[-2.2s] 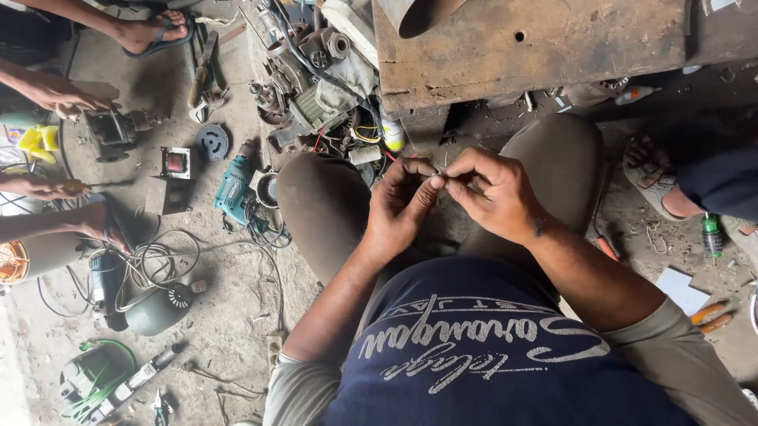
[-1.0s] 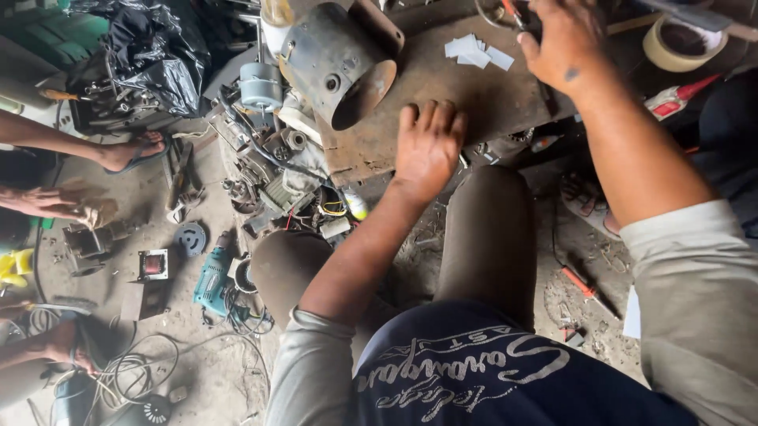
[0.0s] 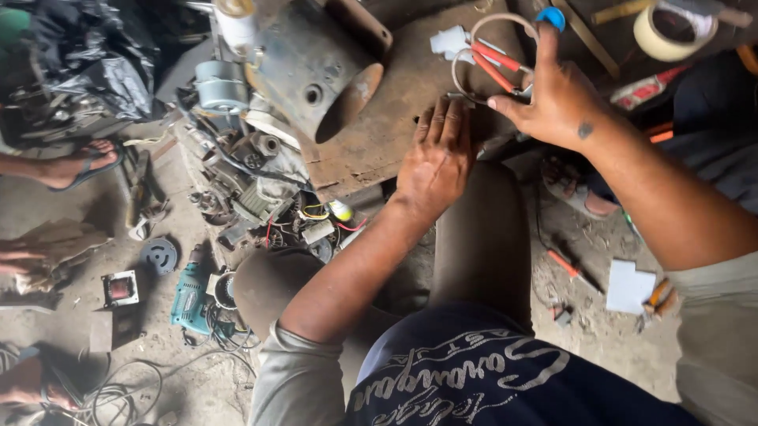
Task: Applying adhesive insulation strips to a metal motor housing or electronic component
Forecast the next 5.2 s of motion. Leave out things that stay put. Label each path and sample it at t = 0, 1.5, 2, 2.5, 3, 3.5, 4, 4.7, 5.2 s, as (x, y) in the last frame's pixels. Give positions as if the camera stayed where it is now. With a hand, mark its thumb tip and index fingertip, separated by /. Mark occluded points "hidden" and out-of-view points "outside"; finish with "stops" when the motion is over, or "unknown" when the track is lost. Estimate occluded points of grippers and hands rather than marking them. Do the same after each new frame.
red-handled metal snips: (512, 75) hidden hidden (456, 69) (495, 95) (470, 81) (490, 81) stops
thin brown ring: (497, 59) hidden hidden (428, 72) (462, 94) (438, 78) (473, 65) stops
small white insulation strip: (462, 101) hidden hidden hidden (445, 105) (440, 105) hidden hidden (392, 225)
left hand: (479, 144)/(467, 105) (458, 88)/(463, 97) unknown

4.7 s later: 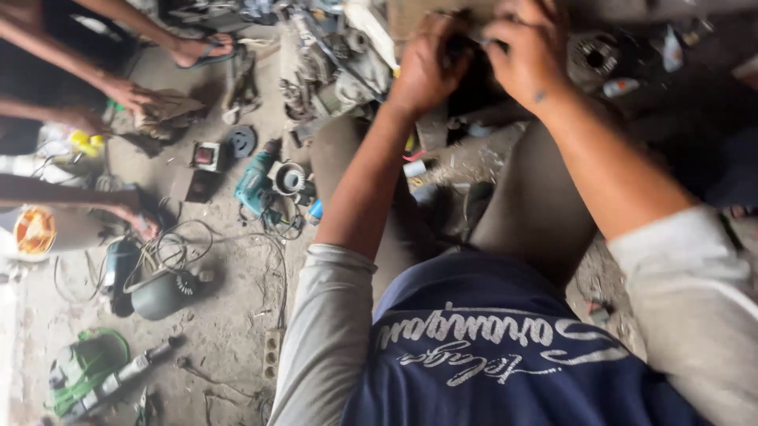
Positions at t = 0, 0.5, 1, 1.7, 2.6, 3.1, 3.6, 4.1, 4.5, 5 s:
small white insulation strip: hidden (458, 77) (456, 51) outside hidden hidden hidden hidden hidden hidden
left hand: (467, 52)/(467, 33) (443, 89)/(441, 74) (455, 57)/(456, 52) outside outside outside outside outside outside outside
right hand: (488, 47)/(485, 35) (460, 86)/(459, 75) (462, 56)/(463, 47) outside outside outside outside outside outside (503, 25)/outside

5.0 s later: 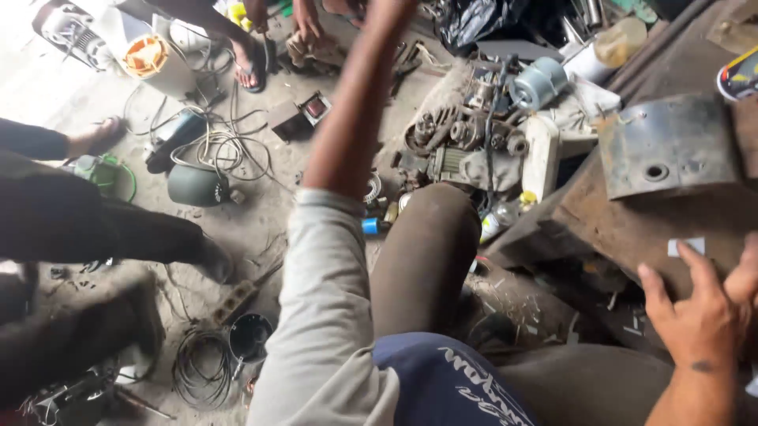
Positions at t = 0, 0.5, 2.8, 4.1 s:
small white insulation strip: (686, 246) (672, 265) hidden (559, 297)
right hand: (650, 267)/(679, 247) (679, 275)/(679, 273) outside (553, 308)/(564, 287)

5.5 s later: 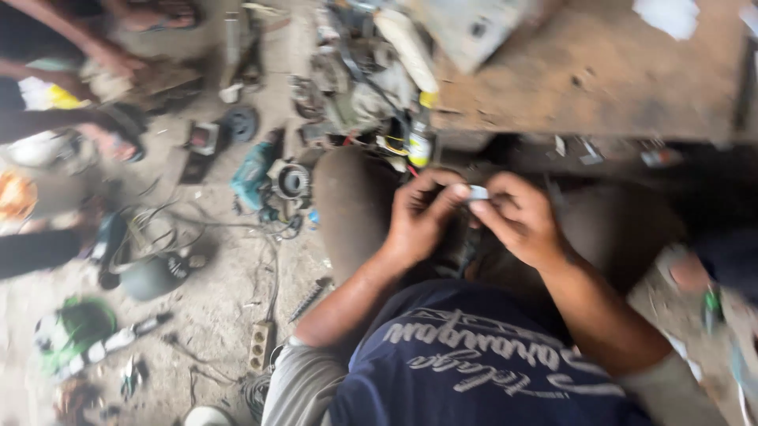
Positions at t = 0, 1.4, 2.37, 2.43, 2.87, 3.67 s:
red-handled metal snips: hidden outside outside (756, 25) (721, 45) (722, 36)
thin brown ring: hidden outside (752, 0) (747, 3) (716, 20) (720, 11)
small white insulation strip: (476, 192) (525, 166) (630, 78) (634, 73) (646, 68) (639, 64)
left hand: (468, 190)/(470, 186) (518, 165)/(519, 164) (632, 129)/(642, 79) (635, 129)/(644, 78) (641, 125)/(646, 73) (609, 122)/(634, 76)
right hand: (478, 202)/(486, 192) (608, 135)/(607, 125) unknown

